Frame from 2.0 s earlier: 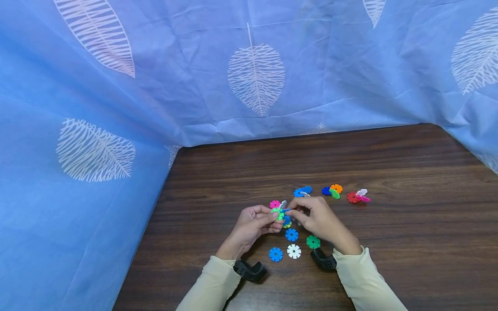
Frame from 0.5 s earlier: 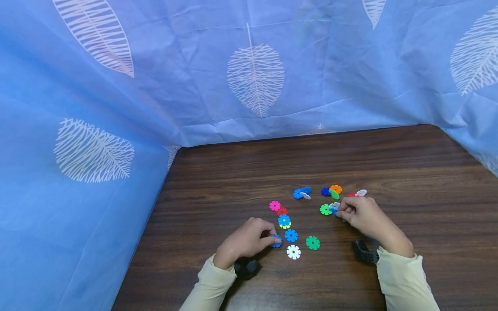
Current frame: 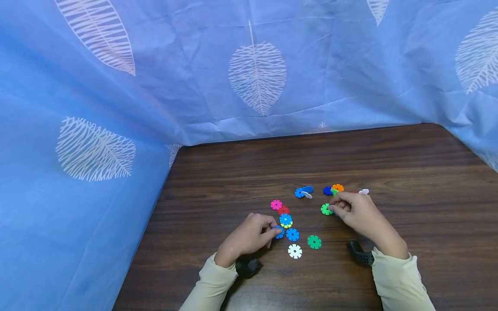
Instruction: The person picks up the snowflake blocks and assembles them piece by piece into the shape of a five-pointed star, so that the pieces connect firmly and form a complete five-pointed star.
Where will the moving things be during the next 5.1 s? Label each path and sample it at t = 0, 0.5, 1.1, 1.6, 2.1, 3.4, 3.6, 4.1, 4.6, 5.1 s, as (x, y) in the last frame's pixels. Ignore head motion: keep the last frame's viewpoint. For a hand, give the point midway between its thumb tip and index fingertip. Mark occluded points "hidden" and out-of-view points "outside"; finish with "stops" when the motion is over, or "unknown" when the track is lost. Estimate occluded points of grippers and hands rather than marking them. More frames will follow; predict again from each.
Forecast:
blue snowflake disc: (279, 232) (278, 224) stops
dark green snowflake disc: (314, 242) (313, 241) (305, 237) (291, 215) (291, 215) (291, 213) (290, 212) (290, 213) stops
left hand: (285, 235) (282, 227) (286, 225) (288, 221) (289, 221) (290, 220) (288, 219) stops
right hand: (335, 209) (313, 240) (306, 236) (299, 219) (296, 217) stops

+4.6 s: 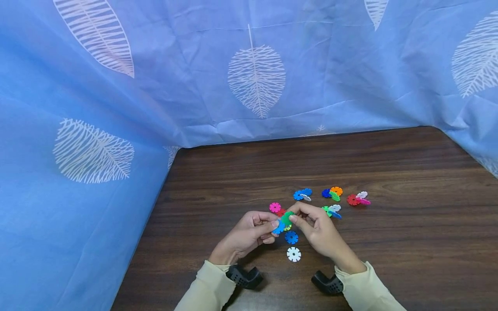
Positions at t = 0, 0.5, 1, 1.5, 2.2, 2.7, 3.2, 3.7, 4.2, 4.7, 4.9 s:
blue snowflake disc: (279, 227) (279, 225) (279, 225) (281, 221) (278, 219) (278, 218) (279, 219) (279, 222) (275, 216) (265, 209) (264, 208)
dark green snowflake disc: (288, 218) (286, 217) (286, 216) (284, 211) (280, 209) (280, 208) (283, 210) (283, 211) (280, 208) (275, 205) (274, 206)
blue snowflake disc: (292, 238) (292, 238) (292, 238) (292, 238) (292, 229) (292, 211) (288, 215) (287, 217) (282, 216) (277, 214) (275, 215)
left hand: (287, 224) (285, 222) (285, 221) (284, 218) (282, 216) (282, 215) (284, 217) (283, 218) (283, 210) (281, 206) (280, 207)
right hand: (294, 218) (293, 217) (291, 217) (296, 227) (296, 231) (297, 213) (294, 215) (292, 219) stops

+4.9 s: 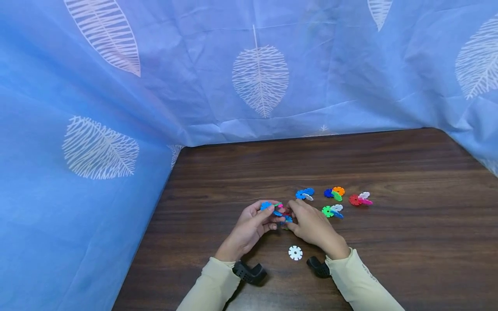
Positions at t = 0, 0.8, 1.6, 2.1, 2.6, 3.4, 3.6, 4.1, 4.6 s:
green, white and blue snowflake cluster: (333, 211) (333, 211) (333, 211) (333, 211) (333, 211) (333, 211) (331, 210) (304, 196) (295, 200)
dark green snowflake disc: (277, 205) (277, 209) (280, 211) (281, 211) (275, 210) (275, 214) stops
blue snowflake disc: (288, 219) (289, 205) (289, 209) (290, 208) (285, 210) stops
left hand: (283, 205) (282, 209) (285, 211) (287, 210) (287, 210) (285, 215) stops
right hand: (293, 219) (295, 207) (296, 210) (295, 211) (295, 214) (343, 208) (343, 208) (318, 204) (307, 209)

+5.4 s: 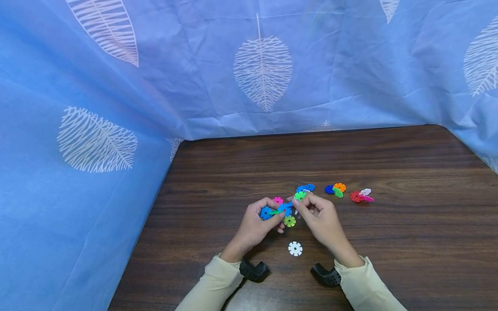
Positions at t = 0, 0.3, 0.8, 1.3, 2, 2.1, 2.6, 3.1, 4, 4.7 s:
green, white and blue snowflake cluster: (296, 202) (296, 204) (295, 207) (294, 198) (279, 203) (279, 202) (277, 202) stops
blue snowflake disc: (266, 213) (267, 215) (268, 218) (266, 213) (274, 237) (275, 236) (270, 234) stops
dark green snowflake disc: (275, 213) (276, 215) (278, 218) (275, 216) (278, 229) (279, 228) (273, 227) stops
blue snowflake disc: hidden hidden hidden (276, 222) (284, 234) (285, 233) (279, 232) stops
blue snowflake disc: (284, 210) (285, 213) (287, 217) (285, 211) (283, 221) (283, 220) (278, 218) stops
left hand: (290, 214) (290, 218) (293, 221) (288, 209) (289, 208) (288, 207) (285, 203) stops
right hand: (304, 208) (306, 211) (306, 215) (301, 209) (294, 209) (296, 208) (296, 223) (296, 223) (296, 217) (296, 214)

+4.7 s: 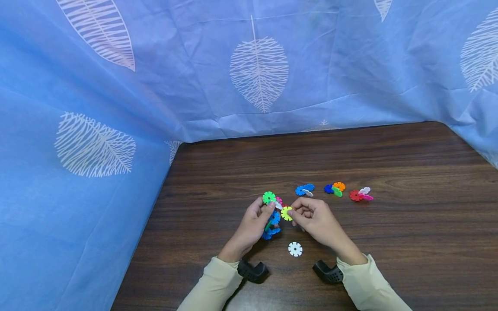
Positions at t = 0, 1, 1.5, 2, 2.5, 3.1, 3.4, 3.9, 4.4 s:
green, white and blue snowflake cluster: (272, 201) (275, 205) (277, 207) (276, 211) (272, 214) (271, 215) (270, 215) stops
blue snowflake disc: (267, 233) (271, 237) (275, 240) (280, 249) (283, 251) (279, 251) (278, 251) (281, 250) (282, 245)
dark green snowflake disc: (269, 226) (274, 230) (278, 233) (282, 240) (283, 240) (280, 242) (279, 242) (279, 240) (281, 236)
blue snowflake disc: (275, 231) (281, 235) (284, 238) (290, 244) (292, 243) (287, 244) (287, 244) (289, 242) (288, 237)
blue snowflake disc: (275, 218) (279, 223) (282, 224) (284, 229) (282, 229) (281, 232) (280, 232) (279, 229) (280, 227)
blue and white snowflake cluster: (305, 190) (305, 190) (305, 190) (305, 190) (305, 190) (303, 190) (303, 192) (300, 189) (293, 192)
left hand: (281, 203) (287, 205) (289, 207) (293, 213) (291, 217) (291, 220) (290, 220) (287, 216) (287, 213)
right hand: (294, 214) (296, 212) (297, 211) (296, 212) (301, 203) (317, 183) (316, 189) (313, 195) (301, 201)

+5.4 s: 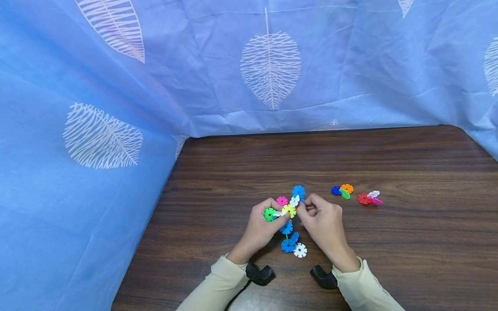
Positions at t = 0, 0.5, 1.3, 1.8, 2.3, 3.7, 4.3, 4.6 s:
green, white and blue snowflake cluster: (274, 214) (274, 214) (276, 217) (275, 217) (269, 212) (267, 231) stops
blue snowflake disc: (289, 245) (288, 248) (287, 252) (288, 253) (291, 249) (300, 247) stops
yellow snowflake disc: (289, 212) (289, 212) (291, 216) (291, 216) (289, 210) (276, 217) stops
blue and white snowflake cluster: (298, 196) (301, 199) (303, 205) (301, 205) (298, 197) (276, 199) stops
left hand: (293, 215) (293, 215) (294, 220) (295, 220) (291, 210) (285, 204) stops
right hand: (308, 208) (310, 211) (310, 211) (309, 211) (305, 210) (295, 209) (301, 213) (300, 210)

